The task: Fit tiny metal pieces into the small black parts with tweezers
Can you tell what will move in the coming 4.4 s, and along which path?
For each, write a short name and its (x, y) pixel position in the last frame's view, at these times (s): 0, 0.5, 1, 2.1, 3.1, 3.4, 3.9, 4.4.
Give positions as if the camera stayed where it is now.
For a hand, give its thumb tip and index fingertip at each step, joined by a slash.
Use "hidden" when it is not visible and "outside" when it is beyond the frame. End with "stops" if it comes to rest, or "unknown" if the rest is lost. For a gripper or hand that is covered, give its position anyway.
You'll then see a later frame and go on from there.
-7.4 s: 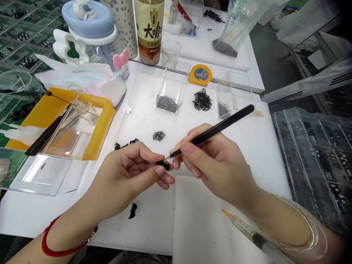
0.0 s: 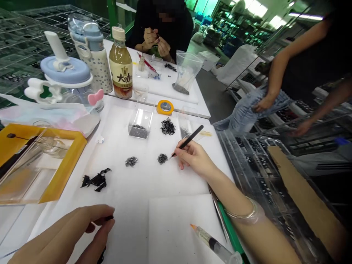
black tweezers: (189, 139) (189, 140) (188, 141) (188, 140) (179, 159) (179, 160) (178, 160) (176, 160)
right hand: (174, 149)/(180, 149) (174, 148)/(180, 148) (172, 149)/(178, 149) (173, 149)/(177, 149) (158, 168)/(165, 171) (158, 168)/(165, 172) (161, 168)/(164, 169) (160, 169)/(163, 169)

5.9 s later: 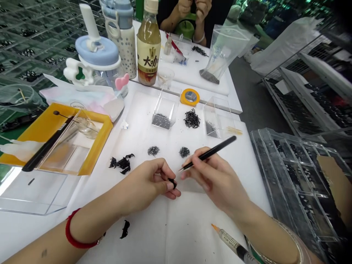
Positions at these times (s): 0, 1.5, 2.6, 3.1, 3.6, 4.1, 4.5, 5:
black tweezers: (210, 153) (185, 142) (185, 140) (184, 140) (198, 129) stops
small black plastic part: (172, 183) (175, 197) (176, 198) (175, 197) (162, 158) stops
left hand: (175, 181)/(173, 180) (173, 204)/(178, 198) (174, 202)/(177, 198) (174, 204)/(178, 199) (165, 159)/(166, 156) (166, 157)/(168, 153) stops
right hand: (194, 154)/(194, 159) (160, 149)/(165, 150) (160, 148)/(166, 149) (159, 148)/(165, 149) (184, 136)/(184, 142) (179, 144)/(178, 145) (176, 146)/(176, 146) (179, 142)/(179, 143)

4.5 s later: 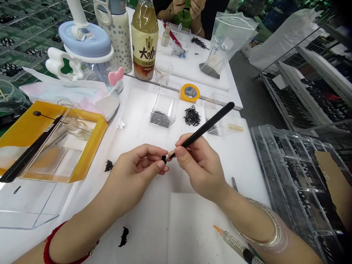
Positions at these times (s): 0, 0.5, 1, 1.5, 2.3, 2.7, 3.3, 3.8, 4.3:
black tweezers: (203, 130) (202, 131) (201, 130) (200, 132) (199, 132) (213, 130) (219, 129) (190, 136) (189, 136)
small black plastic part: (164, 159) (163, 158) (164, 159) (164, 160) (164, 161) (138, 156) hidden hidden (151, 136)
left hand: (167, 159)/(168, 155) (166, 158)/(167, 154) (167, 159)/(169, 156) (167, 160)/(167, 155) (167, 160)/(167, 155) (139, 161)/(142, 153) (99, 208)/(104, 190) (142, 229)/(152, 220) (157, 137)/(153, 130)
right hand: (178, 147)/(177, 147) (180, 143)/(180, 145) (180, 142)/(180, 145) (181, 141)/(182, 145) (179, 142)/(181, 146) (192, 133)/(194, 138) (189, 135)/(192, 137) (167, 146)/(170, 145) (165, 143)/(167, 144)

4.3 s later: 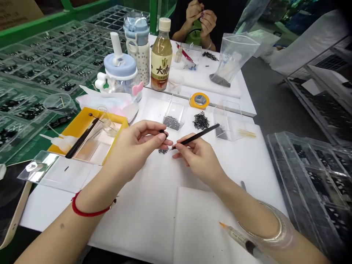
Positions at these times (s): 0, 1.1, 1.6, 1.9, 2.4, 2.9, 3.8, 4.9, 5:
black tweezers: (196, 136) (197, 134) (197, 133) (197, 134) (209, 132) (220, 147) (218, 157) (209, 135) (209, 135)
small black plastic part: (164, 133) (159, 133) (160, 133) (160, 134) (163, 139) (166, 141) (164, 142) (168, 145) (168, 145)
left hand: (169, 133)/(165, 129) (163, 136)/(161, 130) (163, 136)/(162, 131) (163, 136)/(162, 131) (167, 140)/(165, 137) (172, 143)/(170, 140) (162, 141)/(166, 136) (165, 144)/(169, 139) (166, 144)/(170, 139)
right hand: (175, 142)/(177, 143) (175, 142)/(177, 142) (176, 141)/(178, 142) (176, 141)/(178, 142) (187, 136)/(189, 136) (190, 145)/(194, 144) (186, 151)/(185, 145) (191, 135)/(191, 137) (191, 135)/(190, 137)

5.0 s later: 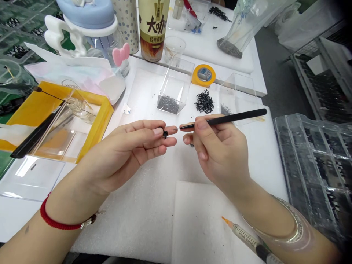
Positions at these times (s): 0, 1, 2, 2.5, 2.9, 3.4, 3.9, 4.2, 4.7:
black tweezers: (223, 120) (219, 117) (179, 147) (178, 147) (208, 120) (222, 115) stops
small black plastic part: (165, 134) (167, 141) (142, 115) (146, 117) (163, 135) (171, 147) stops
left hand: (161, 132)/(167, 126) (168, 138)/(175, 134) (140, 115)/(145, 106) (148, 116)/(151, 107) (167, 136)/(170, 126) (177, 150)/(178, 142) stops
right hand: (197, 119)/(195, 122) (199, 118)/(203, 125) (165, 172)/(164, 173) (164, 172)/(164, 175) (189, 131)/(193, 132) (192, 128)/(195, 127) (188, 131)/(191, 130) (192, 128)/(194, 129) (191, 128)/(195, 129)

